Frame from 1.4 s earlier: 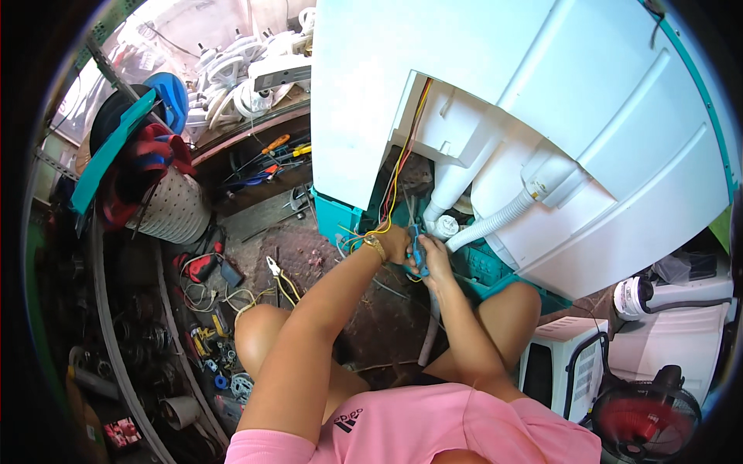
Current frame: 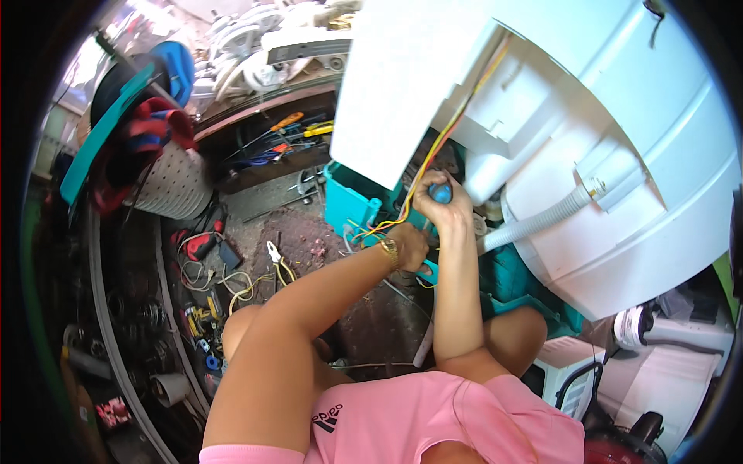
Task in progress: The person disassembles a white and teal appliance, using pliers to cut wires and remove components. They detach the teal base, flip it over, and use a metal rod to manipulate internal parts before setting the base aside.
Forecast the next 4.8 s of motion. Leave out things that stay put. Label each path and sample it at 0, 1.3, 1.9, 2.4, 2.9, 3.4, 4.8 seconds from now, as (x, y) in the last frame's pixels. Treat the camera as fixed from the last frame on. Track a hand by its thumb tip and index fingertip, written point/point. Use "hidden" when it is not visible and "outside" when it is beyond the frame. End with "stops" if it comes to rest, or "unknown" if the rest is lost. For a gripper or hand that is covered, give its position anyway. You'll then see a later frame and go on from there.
teal plastic washer base: (447, 267) (446, 272) (484, 209) (491, 211) (481, 221) (489, 229) (459, 244)
blue-handled screwdriver: (440, 194) (459, 196) (484, 159) (533, 170) (552, 161) (505, 150) (478, 144)
left hand: (428, 276)/(418, 251) (436, 276)/(424, 255) (470, 220)/(471, 193) (503, 208)/(488, 178) (505, 207)/(492, 181) (513, 202)/(502, 182) (482, 189)/(474, 164)
right hand: (442, 168)/(441, 174) (459, 168)/(452, 172) (478, 171)/(497, 147) (525, 184)/(544, 162) (558, 179)/(560, 162) (524, 159)/(526, 153) (495, 153)/(499, 152)

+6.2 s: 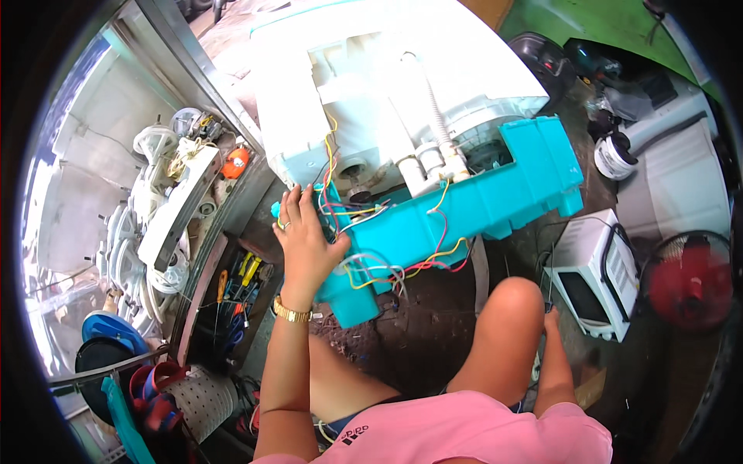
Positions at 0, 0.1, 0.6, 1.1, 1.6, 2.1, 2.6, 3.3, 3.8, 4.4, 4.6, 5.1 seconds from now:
teal plastic washer base: (430, 220) (433, 218) (433, 218) (432, 204) (437, 210) (445, 251) (448, 253) (447, 265) (446, 272) stops
bundle of colored wires: (329, 200) (326, 195) (263, 170) (236, 199) (317, 167) (306, 218) (329, 293) stops
white corrugated drain hose: (447, 151) (447, 151) (447, 151) (447, 151) (447, 151) (447, 151) (447, 151) (460, 245) (493, 257) (520, 201) (530, 205) (503, 217)
left hand: (338, 233)/(317, 184) (332, 236)/(314, 188) (254, 163)/(247, 132) (251, 174)/(248, 136) (311, 166)/(319, 159) (268, 151)/(265, 143) (462, 281)/(438, 269) (470, 322)/(455, 311) (467, 351)/(460, 350) (407, 199)/(400, 202) (403, 191)/(403, 192) (372, 248)/(357, 221)
right hand: (542, 315)/(548, 308) (545, 304)/(552, 298) (542, 283)/(549, 280) (510, 155)/(507, 145) (491, 184)/(498, 171) (509, 243)/(519, 231) (488, 230)/(496, 223) (459, 226)/(451, 229) (451, 217)/(454, 225) (483, 218)/(461, 196) (487, 221)/(466, 195) (508, 235)/(484, 201)

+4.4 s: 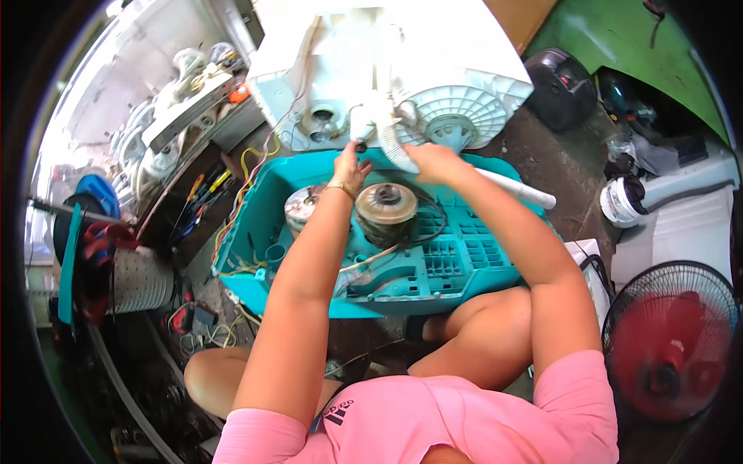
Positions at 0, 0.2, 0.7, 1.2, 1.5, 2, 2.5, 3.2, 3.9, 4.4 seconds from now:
teal plastic washer base: (389, 232) (389, 232) (389, 232) (389, 232) (389, 232) (382, 235) (381, 237) (377, 272) (377, 272) (380, 248)
bundle of colored wires: (253, 168) (253, 168) (253, 168) (253, 168) (253, 168) (253, 168) (253, 168) (256, 102) (461, 114) (360, 44)
white corrugated drain hose: (470, 174) (481, 180) (440, 176) (450, 194) (450, 194) (450, 194) (450, 194) (450, 194) (450, 194) (447, 206)
left hand: (360, 141)/(358, 147) (366, 140)/(369, 144) (282, 140)/(288, 123) (200, 315)/(199, 310) (206, 306)/(204, 307) (245, 198)/(254, 207) (254, 216)/(246, 218) (121, 82)/(141, 71) (334, 270)/(383, 222) (351, 339)/(353, 317)
right hand: (424, 178)/(409, 150) (429, 182)/(414, 152) (446, 203)/(432, 163) (566, 224)/(575, 211) (582, 243)/(581, 237) (584, 245)/(567, 238) (569, 253)/(556, 246) (574, 225)/(570, 216) (451, 67)/(440, 58) (454, 238)/(457, 208)

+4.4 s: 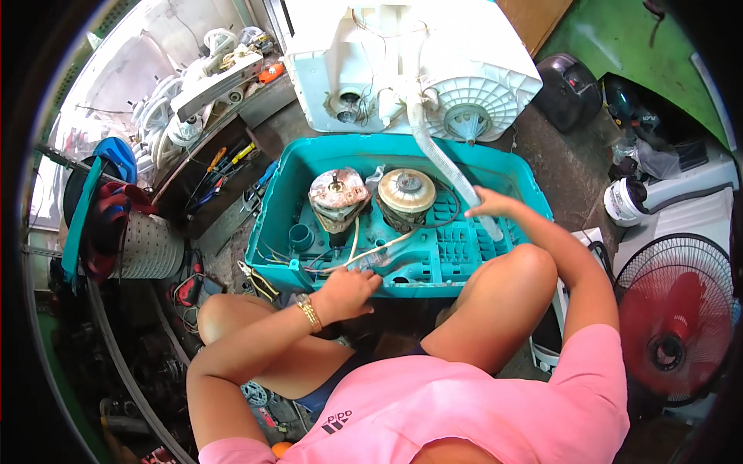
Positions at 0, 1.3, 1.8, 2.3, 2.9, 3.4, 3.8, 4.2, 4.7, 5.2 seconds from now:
teal plastic washer base: (397, 218) (393, 223) (396, 215) (377, 230) (367, 221) (365, 207) (357, 210) (380, 204) (384, 210) (372, 237)
white corrugated drain hose: (459, 182) (419, 153) stops
left hand: (367, 308)/(369, 286) (378, 270)/(366, 264) (370, 210)/(352, 205) (350, 229)/(332, 224) (313, 217)/(312, 200) (233, 201)/(215, 188) (234, 197)/(220, 187) (247, 170)/(235, 159) (298, 185)/(277, 162) (282, 214)/(268, 187)
right hand: (463, 217)/(465, 191) (523, 251)/(530, 239) (517, 190)/(533, 195) (494, 174)/(512, 176) (468, 151)/(484, 152) (468, 140)/(476, 138) (470, 134)/(475, 128) (534, 149)/(521, 158) (542, 168)/(528, 179) (554, 191)/(550, 208)

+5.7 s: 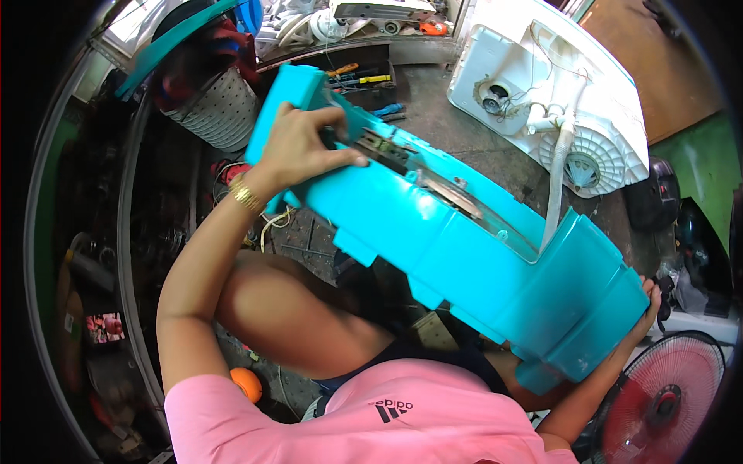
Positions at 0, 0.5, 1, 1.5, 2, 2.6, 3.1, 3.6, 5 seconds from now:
teal plastic washer base: (447, 232) (375, 236) (392, 179) (375, 166) (387, 163) (375, 159) (394, 169) (381, 189) (400, 167)
left hand: (357, 167)/(336, 135) (267, 184)/(246, 159) (314, 105)/(295, 104) (316, 87)/(306, 88) (304, 84)/(301, 83) (258, 169)/(249, 160) (247, 168)/(250, 168) (246, 165)/(244, 158) (492, 92)/(510, 76)
right hand: (653, 281)/(642, 298) (554, 170)/(550, 181) (522, 126)/(503, 140) (524, 195)/(532, 184) (517, 162)/(493, 163) (510, 178)/(490, 177) (506, 192)/(482, 191) (488, 227)/(468, 225) (567, 247)/(569, 240)

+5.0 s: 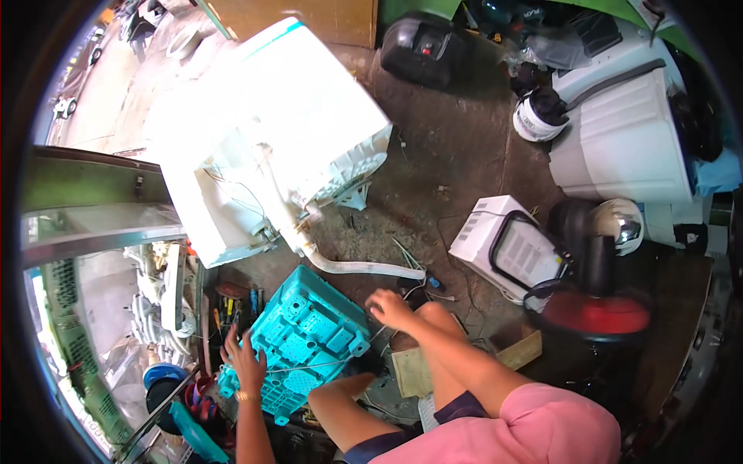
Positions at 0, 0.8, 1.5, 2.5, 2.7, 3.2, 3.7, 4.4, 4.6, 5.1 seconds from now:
white washing machine body: (273, 139) (273, 139) (273, 139) (279, 162) (283, 163) (280, 152) (267, 154) (264, 155) (270, 153) (282, 161)
black motorcycle top case: (425, 51) (425, 51) (425, 51) (422, 44) (424, 48) (423, 50) (396, 50) (302, 75) (281, 88) (252, 100)
left hand: (258, 350)/(248, 332) (308, 347)/(303, 344) (287, 163)/(286, 165) (282, 30)/(264, 39) (289, 33)/(273, 40) (293, 28)/(286, 30) (279, 31)/(272, 25) (275, 40)/(275, 38) (278, 38)/(278, 37) (294, 30)/(296, 35)
right hand: (374, 307)/(371, 302) (544, 231)/(540, 229) (540, 139)/(539, 143) (432, 37)/(437, 25) (436, 42)/(445, 34) (441, 42)/(441, 37) (396, 38)/(402, 32) (304, 65)/(302, 60) (277, 81)/(279, 79) (243, 103)/(256, 108)

